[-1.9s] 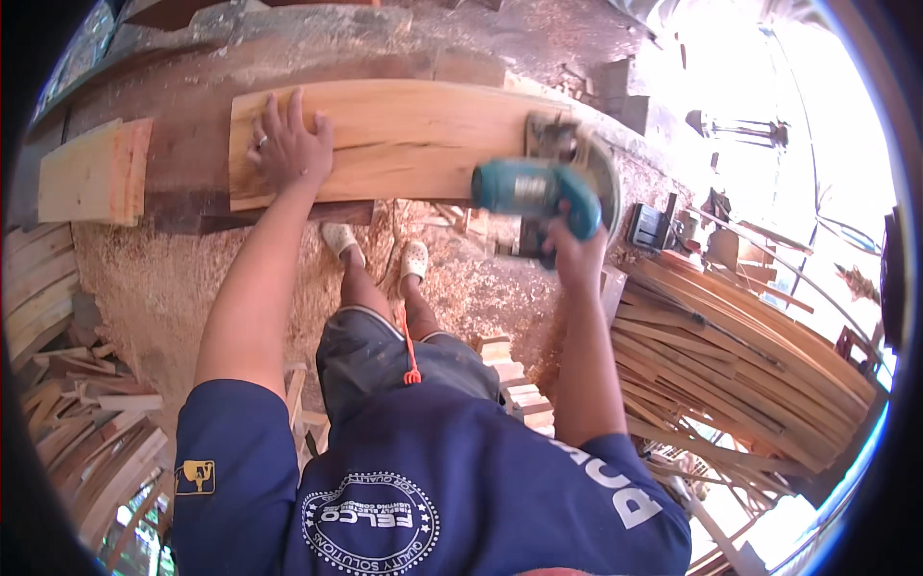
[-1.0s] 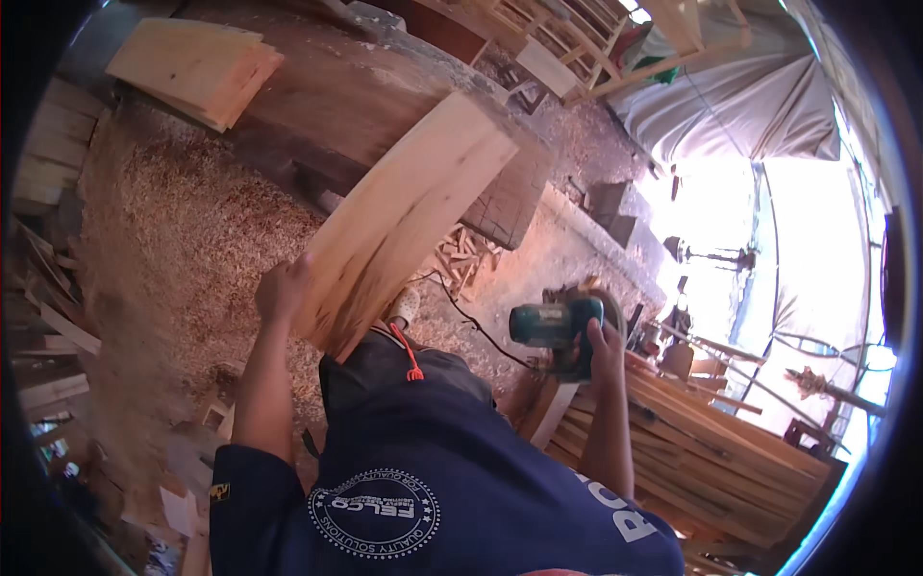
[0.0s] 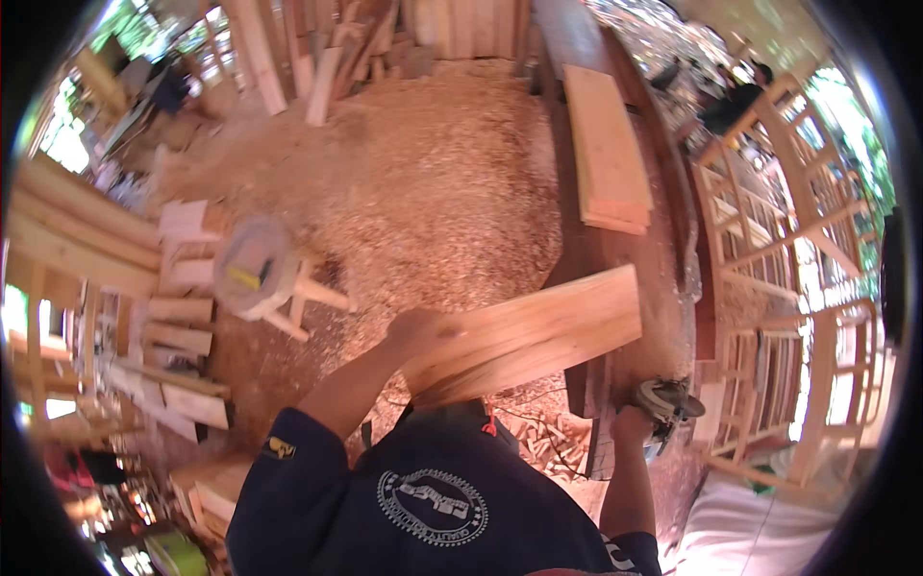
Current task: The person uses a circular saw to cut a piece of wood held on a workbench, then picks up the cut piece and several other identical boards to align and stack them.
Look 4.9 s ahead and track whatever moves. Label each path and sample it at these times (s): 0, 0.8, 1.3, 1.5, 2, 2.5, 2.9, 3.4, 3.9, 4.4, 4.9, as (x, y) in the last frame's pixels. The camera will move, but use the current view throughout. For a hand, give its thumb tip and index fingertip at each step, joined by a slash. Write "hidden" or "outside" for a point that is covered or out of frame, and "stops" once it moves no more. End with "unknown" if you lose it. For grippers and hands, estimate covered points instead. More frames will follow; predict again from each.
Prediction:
dark-streaked wooden board: (522, 338) (449, 356) (496, 263) (545, 229) (629, 231) (616, 145) (613, 144) (613, 143) (614, 137) (596, 155) (584, 148)
stack of wooden boards: (609, 151) (609, 151) (609, 151) (609, 151) (609, 151) (609, 151) (609, 151) (609, 151) (609, 151) (609, 151) (590, 147)
left hand: (466, 335)/(440, 329) (348, 355)/(326, 353) (438, 181)/(419, 178) (527, 121)/(528, 102) (362, 323)/(359, 330) (395, 318)/(399, 327) (392, 315)/(394, 324) (402, 280)/(403, 290) (411, 282)/(410, 293) (516, 158)/(512, 166) (575, 155)/(567, 167)
right hand: (616, 419)/(621, 418) (557, 330)/(561, 324) (594, 334)/(603, 339) (607, 359)/(621, 359) (637, 311)/(634, 320) (629, 211)/(629, 215) (623, 204)/(622, 211) (625, 203)/(624, 212) (625, 195)/(619, 201) (632, 197)/(644, 206) (601, 197)/(613, 219)

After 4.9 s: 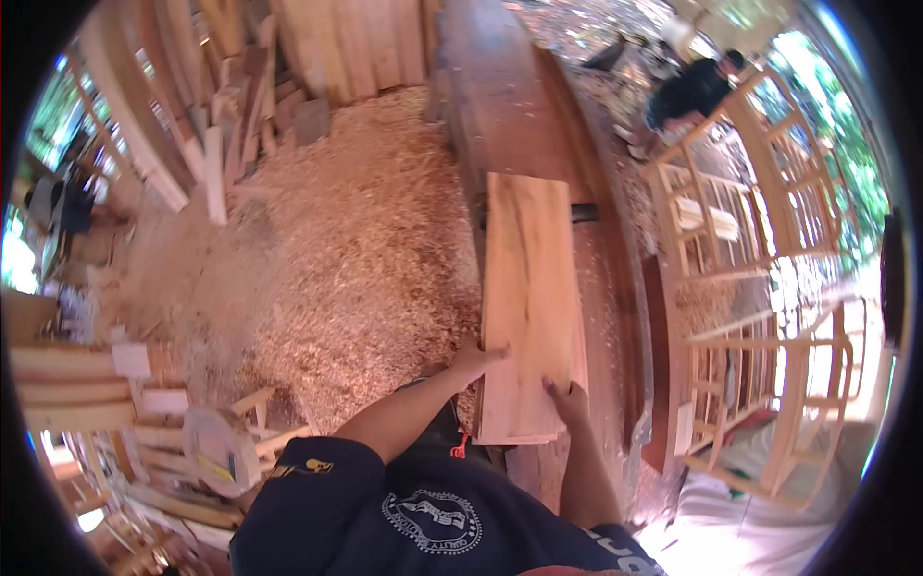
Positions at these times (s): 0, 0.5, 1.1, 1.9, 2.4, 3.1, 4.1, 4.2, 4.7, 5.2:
dark-streaked wooden board: (526, 305) (521, 313) (511, 300) (521, 313) (529, 310) (536, 301) (517, 308) (517, 308) (520, 309) (647, 262)
stack of wooden boards: (534, 320) (421, 402) (626, 322) (652, 350) (628, 300) (648, 285) (597, 295) (593, 290) (597, 287) (789, 421)
left hand: (511, 350)/(503, 344) (507, 343)/(488, 336) (481, 339)/(480, 342) (496, 317)/(510, 317) (511, 314)/(518, 317) (517, 309)/(499, 306) (482, 315)/(490, 316) (480, 317)/(490, 316) (477, 329)/(488, 326) (562, 340)/(565, 292)
right hand: (545, 381)/(561, 387) (541, 378)/(552, 379) (524, 336)/(541, 334) (543, 351)/(561, 339) (552, 342)/(562, 336) (570, 320)/(593, 305) (539, 337)/(556, 327) (538, 332)/(555, 321) (546, 331)/(559, 319) (649, 390)/(680, 339)

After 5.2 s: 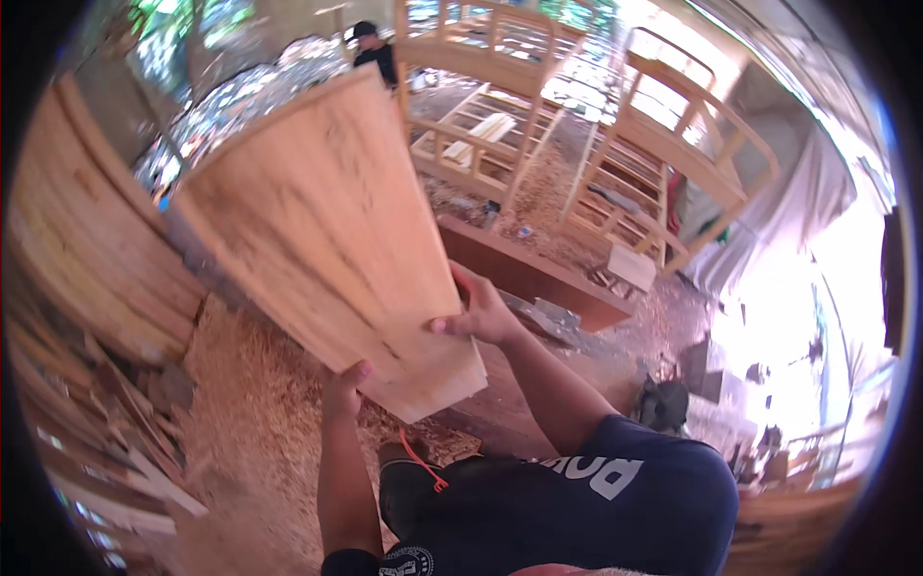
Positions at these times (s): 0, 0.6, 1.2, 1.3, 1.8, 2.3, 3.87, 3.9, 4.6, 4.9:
dark-streaked wooden board: (346, 266) (388, 351) (367, 342) (355, 344) (334, 346) (370, 367) (448, 322) (449, 323) (435, 356) (421, 361)
stack of wooden boards: (356, 266) (392, 281) (381, 276) (376, 281) (343, 290) (363, 300) (418, 225) (418, 227) (411, 270) (389, 281)
left hand: (368, 367)/(350, 336) (389, 399)/(374, 361) (362, 394)/(348, 357) (359, 393)/(345, 358) (326, 390)/(314, 364) (341, 401)/(332, 366) (413, 360)/(385, 317) (416, 360)/(388, 318) (410, 393)/(392, 349) (401, 396)/(387, 354)
right hand: (432, 331)/(430, 270) (481, 396)/(475, 307) (499, 341)/(472, 309) (498, 319)/(470, 314) (480, 324)/(458, 328) (501, 300)/(467, 307) (499, 279)/(474, 275) (503, 283)/(479, 276) (484, 318)/(471, 315) (491, 320)/(467, 320)

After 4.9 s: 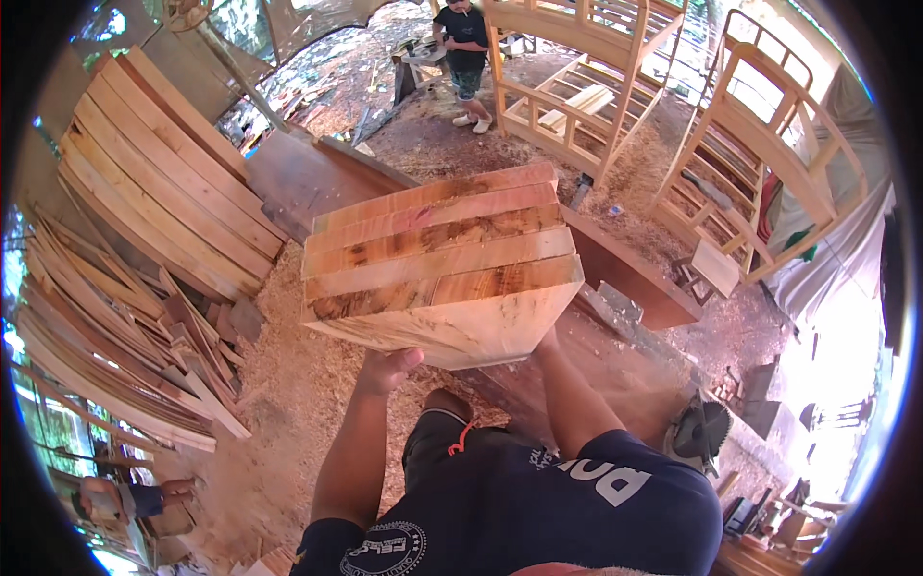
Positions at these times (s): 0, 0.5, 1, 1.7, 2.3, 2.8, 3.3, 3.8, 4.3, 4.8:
dark-streaked wooden board: (454, 324) (415, 338) (391, 350) (468, 320) (424, 320) (307, 432) (219, 508) (186, 531) (182, 542) (193, 574)
stack of wooden boards: (433, 242) (392, 249) (372, 262) (446, 227) (419, 313) (303, 435) (219, 511) (186, 531) (183, 543) (194, 575)
left hand: (413, 355)/(411, 313) (385, 368)/(383, 327) (370, 377)/(364, 336) (432, 357)/(426, 325) (376, 359)/(383, 336) (283, 474)/(292, 452) (218, 544)/(224, 527) (189, 556)/(194, 543) (185, 563)/(189, 553) outside
right hand: (539, 294)/(517, 290) (504, 292)/(487, 289) (499, 290)/(485, 290) (513, 359)/(511, 295) (486, 369)/(480, 334) (360, 443)/(365, 400) (244, 501)/(252, 471) (197, 521)/(200, 503) (180, 528)/(184, 519) (187, 560)/(191, 553)

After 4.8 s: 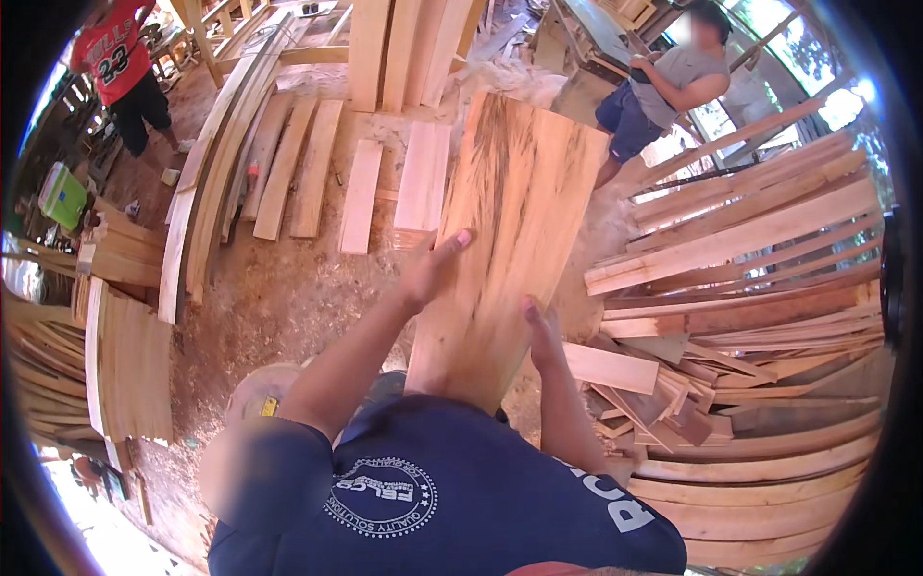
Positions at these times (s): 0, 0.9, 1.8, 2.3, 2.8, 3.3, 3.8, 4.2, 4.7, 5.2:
dark-streaked wooden board: (498, 252) (452, 182) (421, 161) (424, 168) (425, 166) (427, 169) (425, 168) (423, 166) (422, 170) (420, 163)
stack of wooden boards: (495, 252) (446, 197) (420, 172) (426, 175) (427, 173) (428, 176) (426, 176) (424, 174) (423, 178) (418, 168)
left hand: (468, 233)/(473, 231) (416, 186)/(418, 202) (404, 161)/(402, 171) (394, 210)/(397, 222) (396, 202)/(401, 217) (415, 135)/(402, 152) (419, 140)/(409, 153) (397, 161)/(401, 170) (392, 199)/(403, 214) (403, 221)/(398, 232)
right hand: (525, 300)/(529, 284) (460, 196)/(459, 208) (441, 173)/(448, 189) (451, 223)/(444, 232) (455, 212)/(449, 222) (452, 143)/(447, 156) (440, 151)/(445, 164) (455, 165)/(446, 181) (447, 214)/(439, 226) (444, 211)/(446, 231)

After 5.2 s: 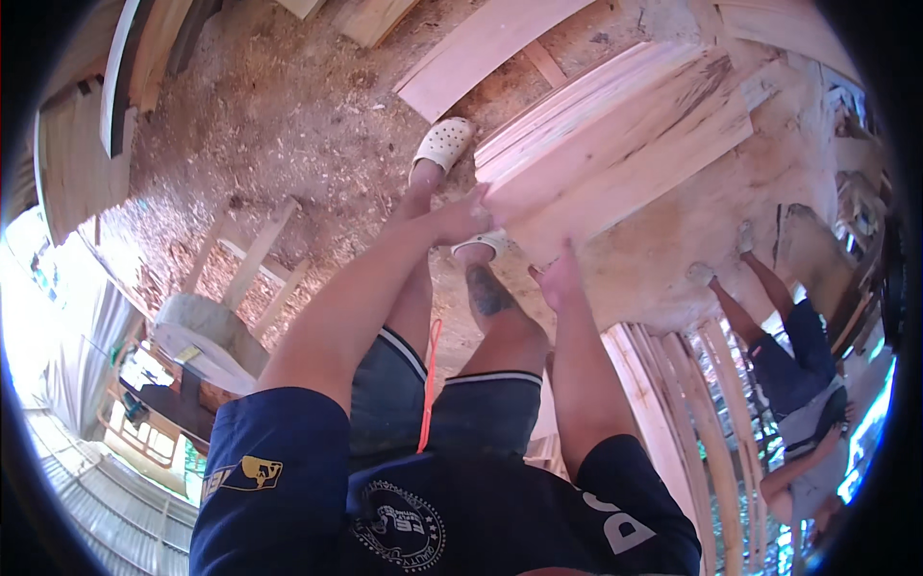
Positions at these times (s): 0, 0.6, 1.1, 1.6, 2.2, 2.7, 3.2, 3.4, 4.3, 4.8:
dark-streaked wooden board: (627, 166) (643, 145) stops
stack of wooden boards: (617, 154) (628, 130) stops
left hand: (499, 213)/(486, 192) (372, 332)/(372, 325) (253, 299)/(260, 285) (206, 314)/(217, 309) (157, 289)/(166, 282) (152, 309)/(161, 308) (90, 288)/(94, 285) (91, 297)/(98, 292) (86, 316)/(88, 314) (76, 297)/(80, 293)
right hand: (571, 236)/(549, 237) (615, 320)/(610, 313) (538, 354)/(543, 351) (262, 187)/(289, 175) (113, 75)/(127, 64) (79, 167)/(89, 152) (69, 188)/(75, 180) (52, 201)/(56, 193) (60, 248)/(64, 247) (52, 231)/(56, 228)

